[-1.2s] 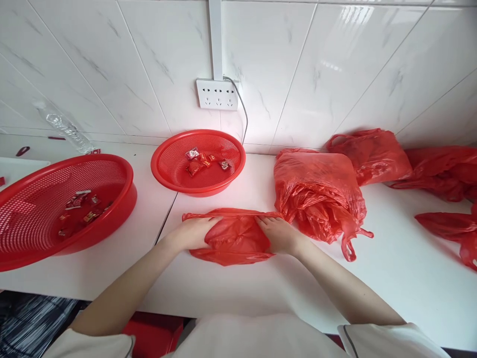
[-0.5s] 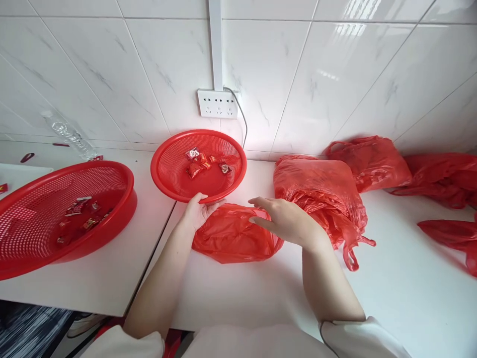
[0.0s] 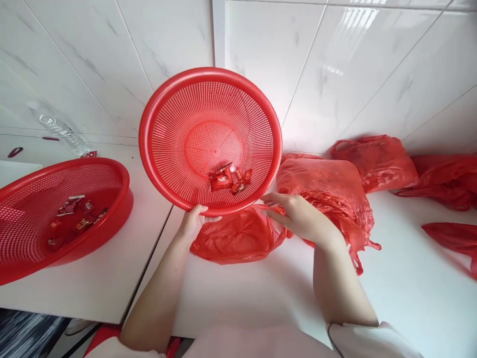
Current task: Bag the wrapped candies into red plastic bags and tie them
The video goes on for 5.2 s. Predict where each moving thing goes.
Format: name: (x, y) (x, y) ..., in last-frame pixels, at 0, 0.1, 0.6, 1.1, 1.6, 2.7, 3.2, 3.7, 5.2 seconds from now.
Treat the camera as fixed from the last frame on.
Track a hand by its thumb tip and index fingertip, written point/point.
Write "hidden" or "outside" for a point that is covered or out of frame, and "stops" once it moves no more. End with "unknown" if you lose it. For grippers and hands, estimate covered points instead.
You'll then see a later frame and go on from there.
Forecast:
red plastic colander basket: (211, 142) (215, 143) (222, 140) (238, 146) (232, 144) (229, 146) (230, 146) (227, 145) (242, 154)
dark brown wrapped candy: (238, 188) (238, 188) (238, 188) (238, 188) (238, 205) (242, 207) (242, 207) (229, 238) (229, 238)
left hand: (209, 205)/(212, 198) (210, 206)/(213, 197) (213, 208)/(216, 202) (219, 214)/(222, 208) (217, 211)/(219, 209) (216, 210)/(218, 206) (216, 210)/(217, 207) (216, 210)/(219, 206) (222, 214)/(223, 218)
right hand: (268, 210)/(257, 199) (268, 209)/(255, 196) (256, 206)/(250, 200) (244, 211)/(239, 195) (249, 204)/(241, 188) (251, 206)/(242, 187) (249, 208)/(241, 191) unknown

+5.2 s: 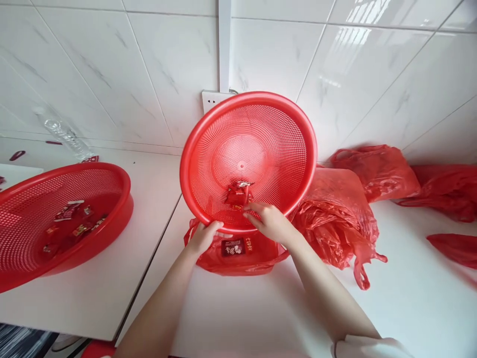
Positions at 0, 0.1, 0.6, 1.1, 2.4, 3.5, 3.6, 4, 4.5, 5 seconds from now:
red plastic colander basket: (247, 162) (256, 165) (231, 159) (231, 156) (232, 154) (240, 158) (235, 155) (225, 148) stops
small red and orange candy: (236, 207) (237, 208) (244, 214) (242, 228) (243, 250) stops
large red snack packet: (237, 195) (237, 195) (237, 195) (237, 195) (237, 195) (240, 225) (246, 216) (255, 196) (252, 208) (223, 246)
left hand: (225, 222)/(226, 226) (228, 225)/(230, 227) (217, 215)/(219, 216) (218, 216)/(221, 215) (217, 215)/(218, 215) (220, 217)/(221, 217) (218, 216)/(220, 212) (212, 214)/(215, 206) stops
right hand: (246, 215)/(240, 212) (241, 219)/(236, 209) (244, 219)/(238, 212) (241, 228)/(237, 226) (253, 224)/(247, 220) (241, 232)/(231, 214) (246, 219)/(238, 210) (254, 206)/(251, 199) (252, 219)/(249, 209) (243, 228)/(238, 223)

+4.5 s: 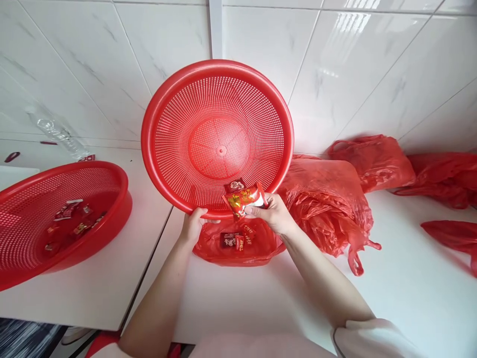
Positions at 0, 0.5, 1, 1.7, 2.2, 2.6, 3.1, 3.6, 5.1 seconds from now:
red plastic colander basket: (218, 141) (218, 144) (235, 142) (213, 138) (256, 143) (225, 133) (212, 139) (246, 121) outside
red plastic colander basket: (58, 222) (58, 222) (58, 222) (58, 222) (58, 222) (58, 222) (58, 222) (20, 233) hidden
large red snack packet: (246, 200) (220, 239) stops
dark red and white candy: (236, 186) (236, 186) (236, 186) (236, 186) (242, 202) (240, 210) (229, 256) (229, 256) hidden
left hand: (208, 208)/(211, 203) (207, 208)/(209, 203) (214, 212)/(217, 210) (207, 207)/(208, 201) (218, 214)/(221, 219) (209, 209)/(210, 203) (204, 208)/(206, 201) (140, 202)/(134, 196) unknown
right hand: (246, 211)/(244, 202) (239, 221)/(234, 216) (235, 218)/(227, 210) (236, 228)/(234, 216) (238, 218)/(236, 200) (243, 210)/(236, 203) (253, 214)/(244, 191) (276, 192)/(285, 182) (145, 296)/(144, 269)

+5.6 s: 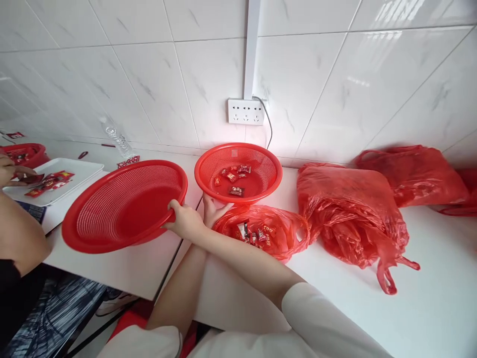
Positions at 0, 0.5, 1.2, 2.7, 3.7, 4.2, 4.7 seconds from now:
red plastic bag: (261, 233) (261, 233) (270, 224) (271, 221) (278, 216) (282, 223) (286, 228)
right hand: (162, 226)/(167, 207) (228, 240)/(222, 230) (346, 215)/(340, 197) (294, 202)/(290, 198) (300, 189)/(295, 202) unknown

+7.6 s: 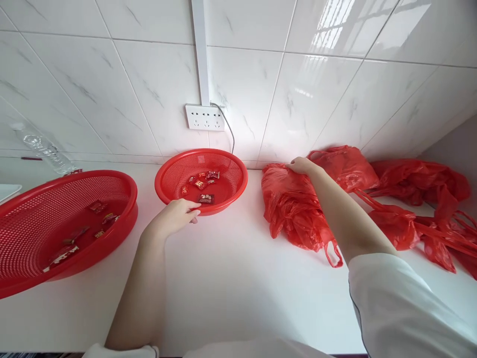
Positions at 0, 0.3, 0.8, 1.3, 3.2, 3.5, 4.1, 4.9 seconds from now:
red plastic colander basket: (201, 181) (201, 181) (201, 181) (201, 181) (201, 181) (201, 181) (201, 181) (213, 170)
red plastic bag: (287, 173) (280, 152) (252, 192) (243, 200) (229, 257) (232, 256) (222, 252) (220, 251)
left hand: (201, 211)/(202, 205) (201, 211)/(202, 205) (242, 204)/(233, 181) (228, 198)/(212, 213) (213, 266)/(218, 253) (208, 267)/(218, 255) (207, 234)/(209, 235) (204, 218)/(205, 216)
right hand: (286, 163)/(289, 167) (290, 150)/(290, 152) (278, 181)/(275, 182) (272, 205)/(270, 214) (257, 248)/(249, 246) (246, 250)/(241, 249) (251, 259)/(230, 240) (240, 210)/(234, 208)

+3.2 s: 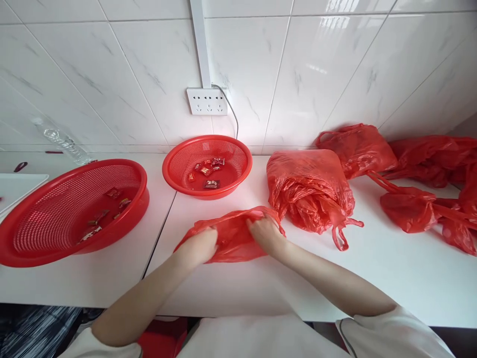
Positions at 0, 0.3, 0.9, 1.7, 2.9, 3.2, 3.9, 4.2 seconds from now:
red plastic colander basket: (207, 167) (207, 167) (207, 167) (214, 154) (209, 145) (222, 146) stops
red plastic bag: (233, 236) (234, 235) (225, 231) (222, 227) stops
dark brown wrapped candy: (212, 184) (212, 184) (212, 184) (212, 184) (232, 201) (224, 225) stops
left hand: (217, 242)/(222, 232) (212, 244)/(222, 234) (210, 214)/(213, 215) (207, 200)/(209, 198) (207, 199)/(207, 190) (212, 203)/(214, 197) stops
right hand: (259, 228)/(251, 226) (248, 229)/(243, 228) (253, 237)/(233, 221) (240, 190)/(234, 188) (229, 204)/(226, 204) (224, 199)/(220, 191) (232, 190)/(229, 185) (230, 194)/(228, 188)

